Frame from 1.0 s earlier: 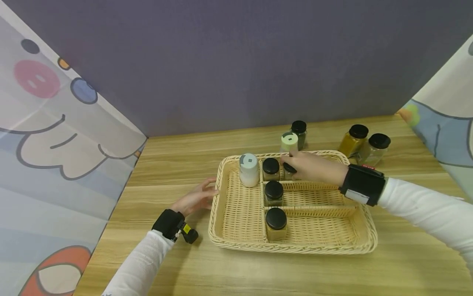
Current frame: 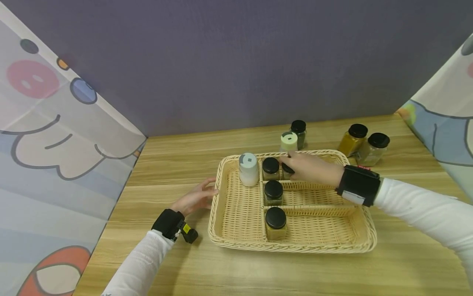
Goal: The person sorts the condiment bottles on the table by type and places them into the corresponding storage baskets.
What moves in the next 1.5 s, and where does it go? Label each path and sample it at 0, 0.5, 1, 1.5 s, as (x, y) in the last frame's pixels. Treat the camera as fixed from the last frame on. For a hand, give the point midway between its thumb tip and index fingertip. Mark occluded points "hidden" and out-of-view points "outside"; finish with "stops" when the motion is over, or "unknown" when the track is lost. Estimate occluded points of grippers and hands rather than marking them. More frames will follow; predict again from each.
right hand: (286, 173) (286, 172) (282, 168) (279, 155)

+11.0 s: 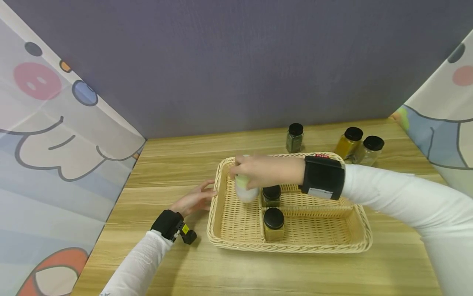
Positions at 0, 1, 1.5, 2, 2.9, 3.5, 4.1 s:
right hand: (240, 188) (240, 195) (241, 197) (243, 197) (241, 196) (238, 194) (241, 181)

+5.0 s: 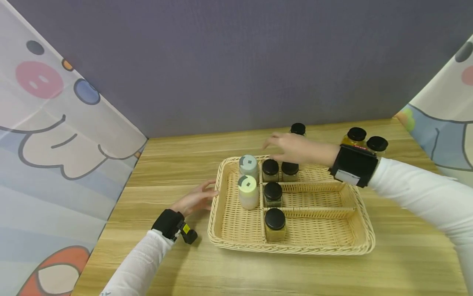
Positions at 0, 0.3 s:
right hand: (267, 154) (276, 146)

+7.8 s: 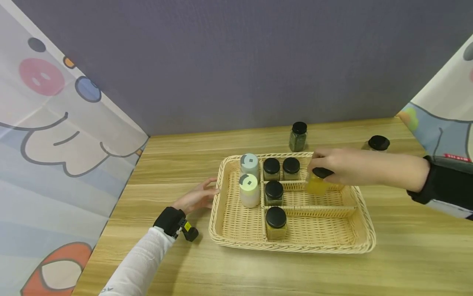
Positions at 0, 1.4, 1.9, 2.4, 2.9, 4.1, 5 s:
black-lidded jar of yellow powder: (319, 180) (305, 216) (302, 219) (299, 221) stops
right hand: (321, 181) (308, 222) (307, 224) (304, 225) (300, 228) (297, 231) (301, 223)

